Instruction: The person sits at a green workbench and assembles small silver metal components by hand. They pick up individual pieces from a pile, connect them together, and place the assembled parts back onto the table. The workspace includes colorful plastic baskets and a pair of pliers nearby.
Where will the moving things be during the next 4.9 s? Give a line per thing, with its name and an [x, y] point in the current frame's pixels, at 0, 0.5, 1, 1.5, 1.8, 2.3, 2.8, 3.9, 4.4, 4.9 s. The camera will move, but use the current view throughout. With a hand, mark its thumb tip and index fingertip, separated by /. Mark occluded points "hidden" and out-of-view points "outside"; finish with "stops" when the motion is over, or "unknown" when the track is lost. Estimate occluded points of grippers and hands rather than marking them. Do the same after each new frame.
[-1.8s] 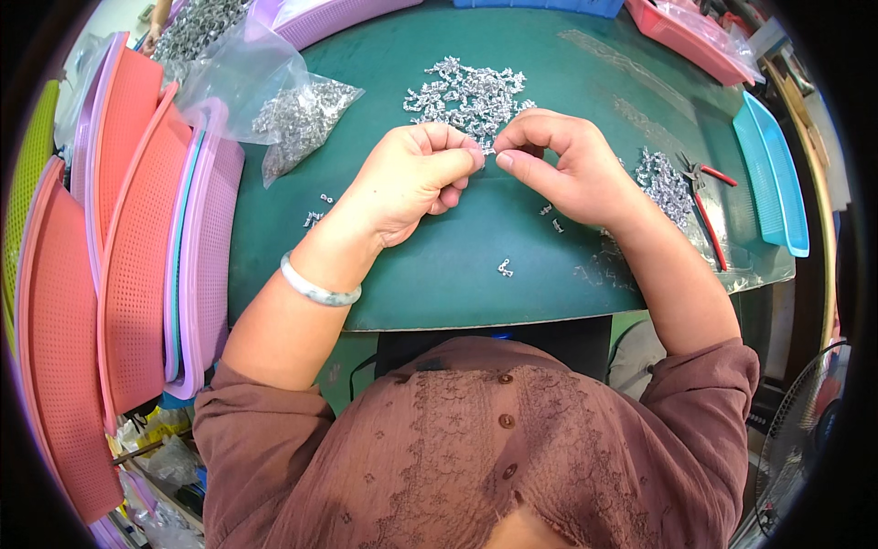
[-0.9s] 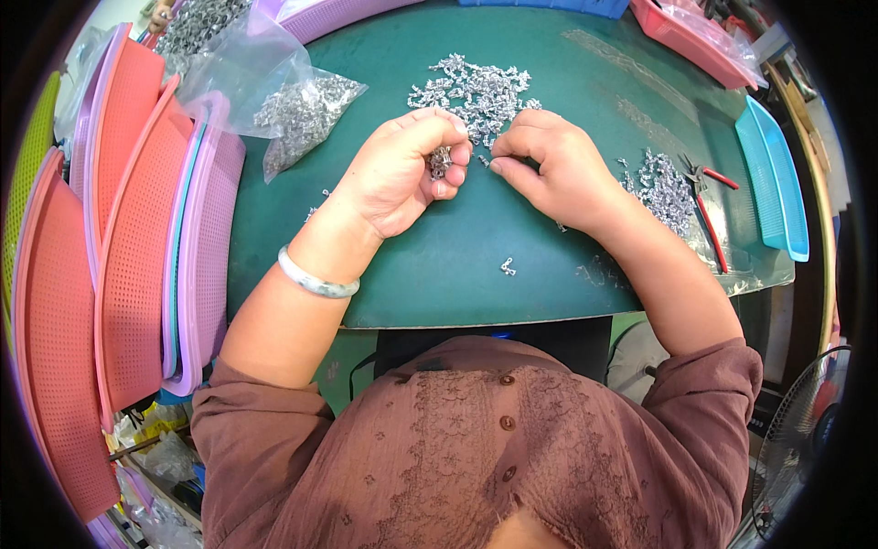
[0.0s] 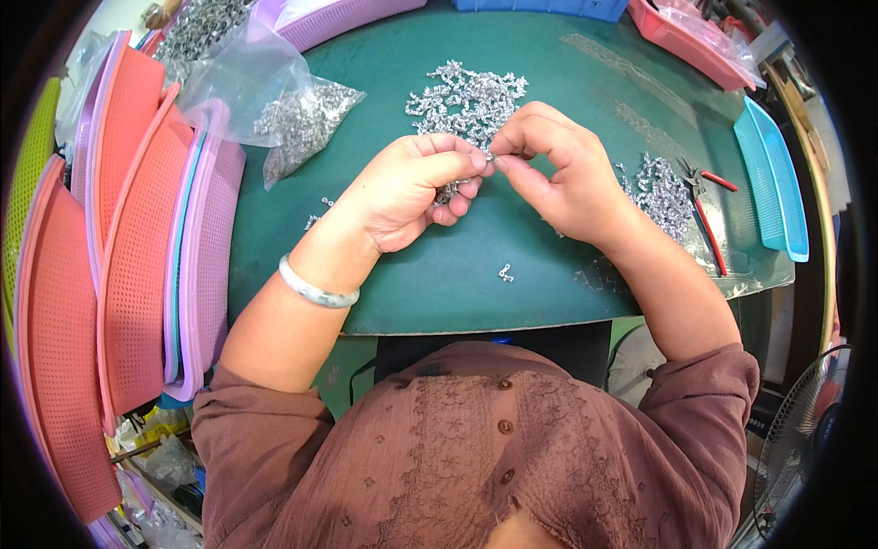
handful of small silver metal parts: [447, 192] [448, 188] [435, 162] [441, 185] [450, 198] [450, 193] [437, 159] [445, 188] stops
left hand: [480, 155]/[486, 166] [475, 156]/[480, 159] [443, 124]/[467, 136] [471, 148]/[477, 157] [484, 158]/[488, 171] [481, 157]/[485, 160] [442, 126]/[456, 129] [474, 147]/[478, 159] [482, 155]/[484, 164] [478, 153]/[484, 161]
right hand: [508, 163]/[508, 152] [521, 149]/[509, 142] [524, 157]/[509, 151] [510, 160]/[508, 154] stops

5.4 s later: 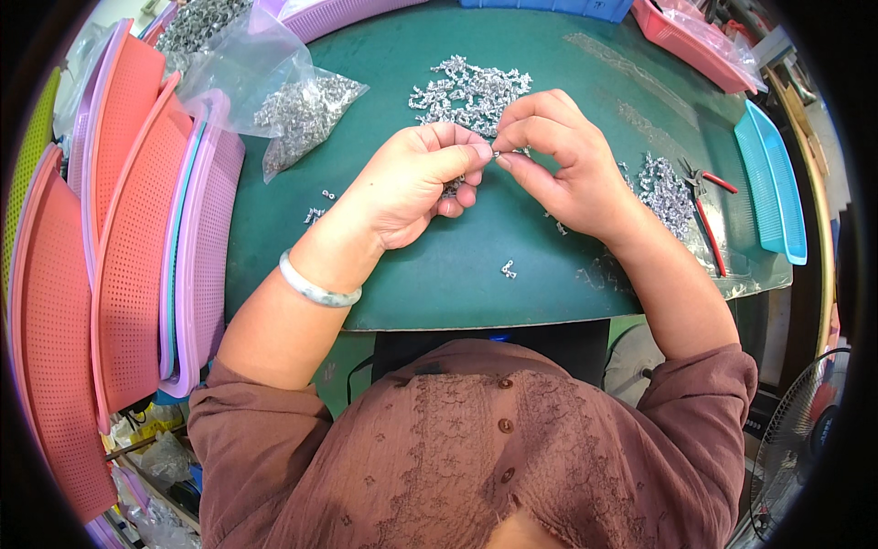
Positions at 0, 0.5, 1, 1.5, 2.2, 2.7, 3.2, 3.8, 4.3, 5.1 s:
handful of small silver metal parts: [451, 185] [437, 153] [437, 169] [451, 184] [438, 158] [449, 186] [452, 188] [454, 190] [381, 87] hidden
left hand: [481, 140]/[484, 152] [441, 113]/[453, 124] [464, 129]/[476, 146] [483, 150]/[491, 158] [448, 114]/[467, 132] [481, 145]/[486, 164] [483, 151]/[485, 155] [490, 152]/[487, 151] [387, 49]/[397, 56] [239, 14]/[233, 24]
right hand: [513, 158]/[511, 146] [511, 164]/[500, 153] [510, 155]/[510, 150] [513, 155]/[512, 143] [512, 160]/[502, 151] [509, 156]/[510, 146] [511, 157]/[507, 146] [512, 159]/[510, 146] [522, 142]/[520, 132] [545, 103]/[536, 99]

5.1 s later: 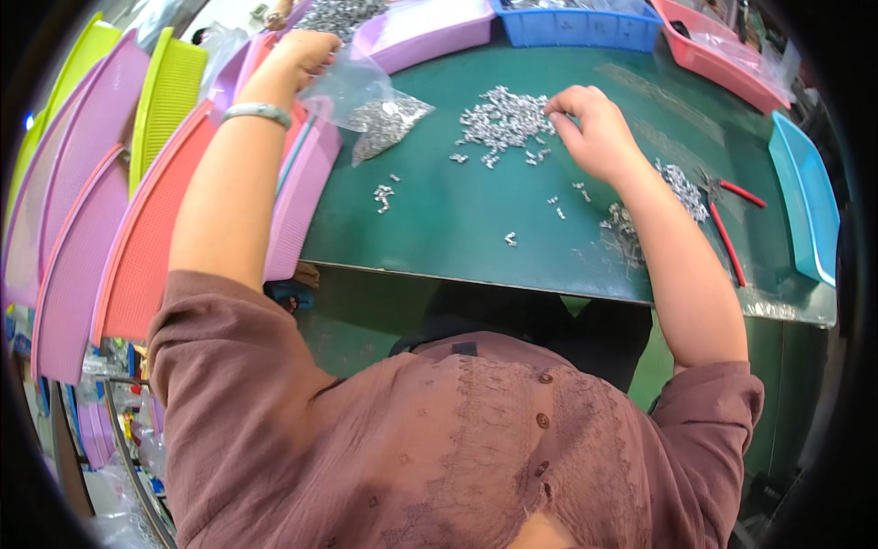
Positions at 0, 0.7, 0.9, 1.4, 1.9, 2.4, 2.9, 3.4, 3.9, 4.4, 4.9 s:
small silver metal component: hidden hidden hidden hidden hidden hidden hidden [540, 159] [532, 153] [524, 152] [524, 151]
left hand: [342, 45]/[338, 51] [504, 128]/[506, 126] [515, 140]/[523, 148] [516, 143]/[519, 155] [518, 149]/[524, 152] [515, 145]/[521, 153] [509, 142]/[514, 147] [504, 145]/[516, 143] [513, 144]/[520, 155] [518, 150]/[522, 157] [519, 150]/[523, 154]
right hand: [557, 119]/[552, 116] [557, 150]/[553, 145] [547, 145]/[547, 139] [536, 153]/[537, 143] [542, 155]/[539, 147] [535, 156]/[536, 148] [557, 154]/[552, 148] [559, 159]/[557, 153] [549, 153]/[546, 148] [536, 156]/[535, 149] [544, 152]/[542, 146]

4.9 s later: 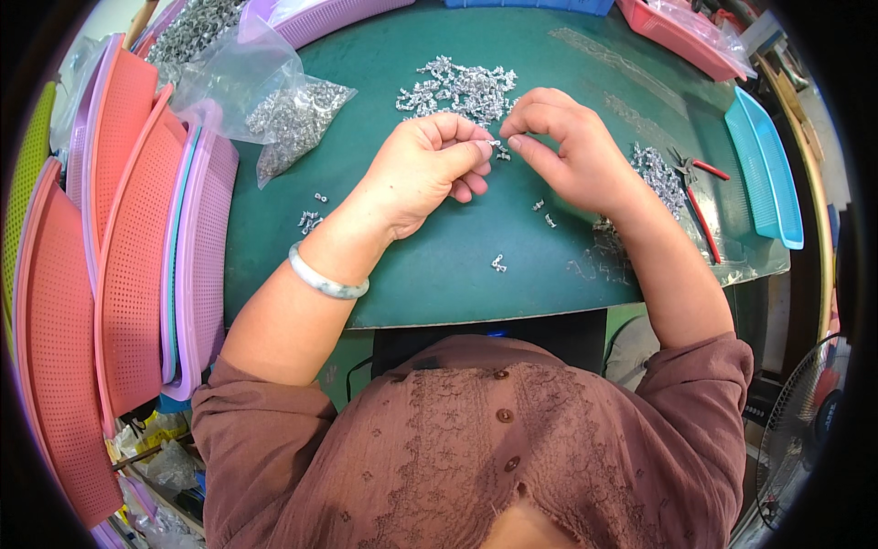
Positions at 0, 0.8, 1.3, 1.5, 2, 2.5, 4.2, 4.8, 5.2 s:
left hand: [491, 144]/[492, 146] [487, 146]/[493, 148] [485, 141]/[495, 143] [485, 140]/[496, 141] [484, 142]/[500, 138] [481, 134]/[497, 134] [496, 147]/[498, 149] [489, 149]/[493, 145] [463, 138]/[480, 126]
right hand: [520, 143]/[517, 135] [513, 149]/[511, 140] [511, 149]/[512, 139] [512, 149]/[513, 138] [512, 151]/[515, 138] [514, 144]/[512, 130] [515, 148]/[516, 137] [524, 144]/[519, 134] [513, 159]/[513, 153]

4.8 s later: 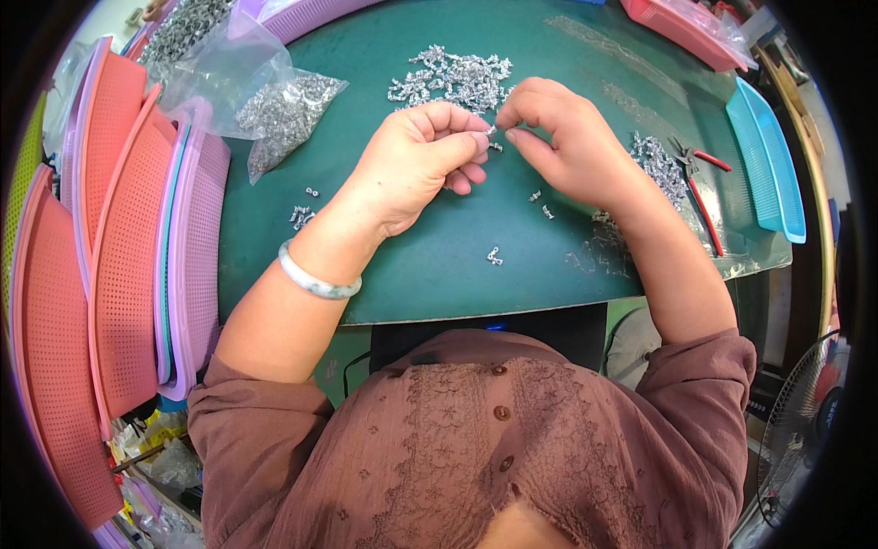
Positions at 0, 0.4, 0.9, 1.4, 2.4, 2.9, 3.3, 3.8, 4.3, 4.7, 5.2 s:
handful of small silver metal parts: hidden hidden hidden hidden hidden hidden hidden hidden hidden [464, 120] [465, 143]
small silver metal component: [495, 145] [493, 146] [488, 136] [482, 129] hidden hidden hidden hidden hidden hidden hidden
small silver metal component: hidden hidden hidden hidden hidden hidden hidden hidden hidden [500, 86] [504, 112]
left hand: [483, 139]/[487, 134] [456, 128]/[473, 116] [482, 136]/[486, 145] [472, 134]/[481, 134] [492, 140]/[497, 132] [485, 97]/[483, 116] [481, 118]/[472, 147] [488, 134]/[479, 157] [513, 98]/[508, 112] [484, 78]/[497, 100] [495, 111]/[495, 119]
right hand: [520, 133]/[515, 122] [509, 148]/[509, 143] [508, 139]/[510, 131] [539, 120]/[511, 110] [516, 140]/[520, 133] [500, 107]/[506, 107] [490, 138]/[494, 137] [499, 156]/[503, 158] [516, 95]/[536, 106] [516, 89]/[511, 88] [516, 116]/[509, 107]

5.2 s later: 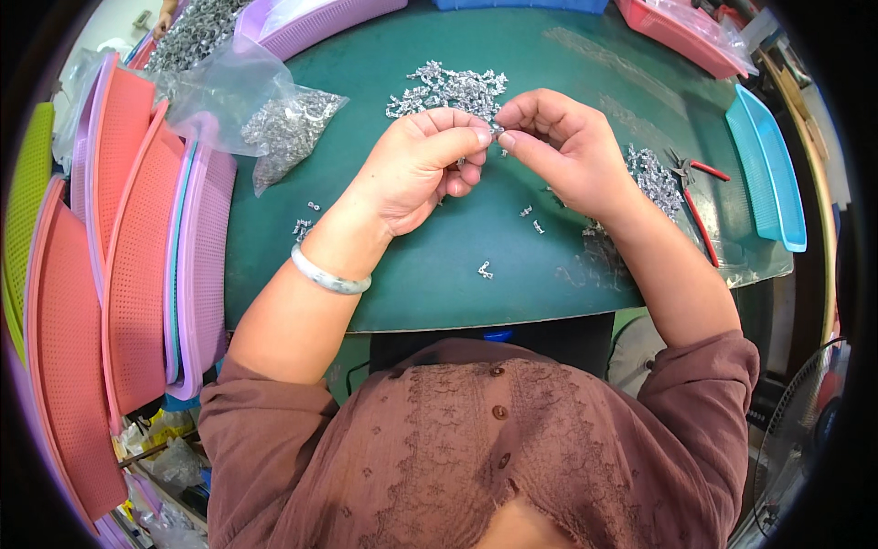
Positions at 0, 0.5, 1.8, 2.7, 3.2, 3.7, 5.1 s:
handful of small silver metal parts: [458, 162] [462, 162] [448, 160] [463, 177] hidden hidden [471, 178]
left hand: [487, 130]/[488, 138] [484, 130]/[490, 137] [467, 127]/[476, 133] [490, 142]/[496, 154] [491, 144]/[491, 151] [493, 148]/[497, 147] [496, 143]/[498, 153]
right hand: [508, 134]/[502, 125] [511, 142]/[503, 129] [555, 137]/[539, 141] [511, 144]/[504, 130] [515, 144]/[511, 143] [516, 145]/[513, 139] [516, 143]/[508, 132]

